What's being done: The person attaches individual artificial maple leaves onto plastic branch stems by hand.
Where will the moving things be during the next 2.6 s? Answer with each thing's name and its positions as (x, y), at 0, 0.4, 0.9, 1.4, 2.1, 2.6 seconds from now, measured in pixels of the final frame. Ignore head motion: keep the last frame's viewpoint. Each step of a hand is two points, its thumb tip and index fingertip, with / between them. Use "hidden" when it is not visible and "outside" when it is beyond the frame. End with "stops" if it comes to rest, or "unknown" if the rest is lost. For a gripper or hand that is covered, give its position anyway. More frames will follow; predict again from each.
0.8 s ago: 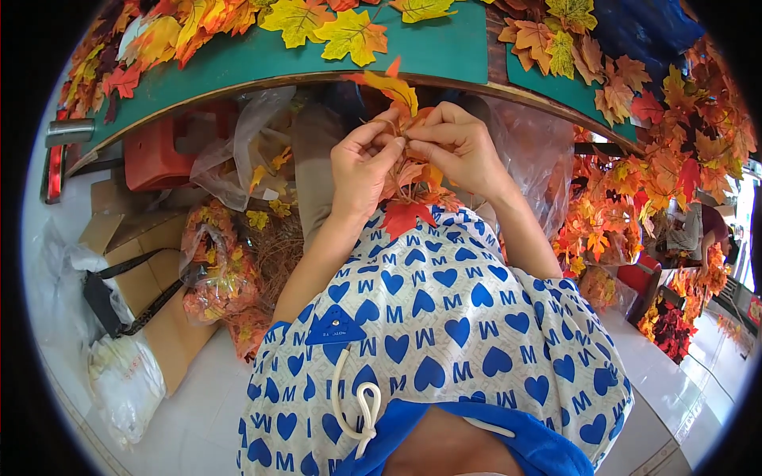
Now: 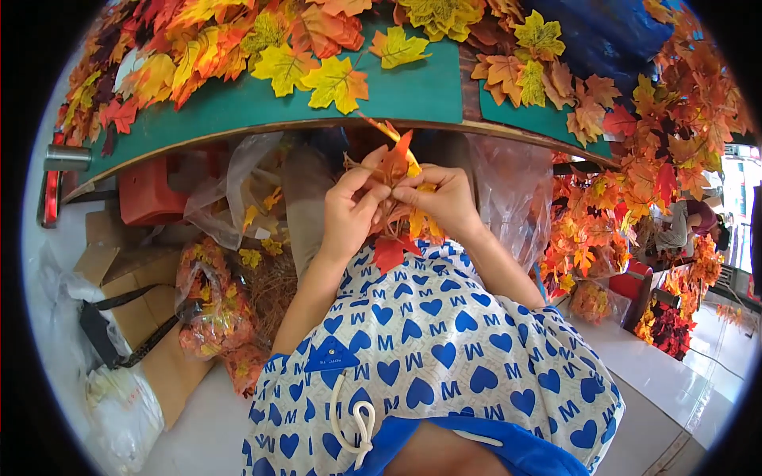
plastic branch with maple leaves: (396, 200) (384, 194) (381, 185) (397, 192) (386, 183) (391, 184)
orange maple leaf: hidden hidden hidden hidden (433, 136) (439, 152)
left hand: (384, 187)/(387, 171) (371, 185)/(374, 172) (352, 178)/(353, 168) (383, 200)/(387, 179) (397, 175)/(383, 151) (394, 175)/(380, 156)
right hand: (398, 192)/(398, 188) (397, 197)/(400, 191) (420, 194)/(421, 184) (507, 41)/(510, 36) (411, 155)/(410, 143) (413, 159)/(406, 159)

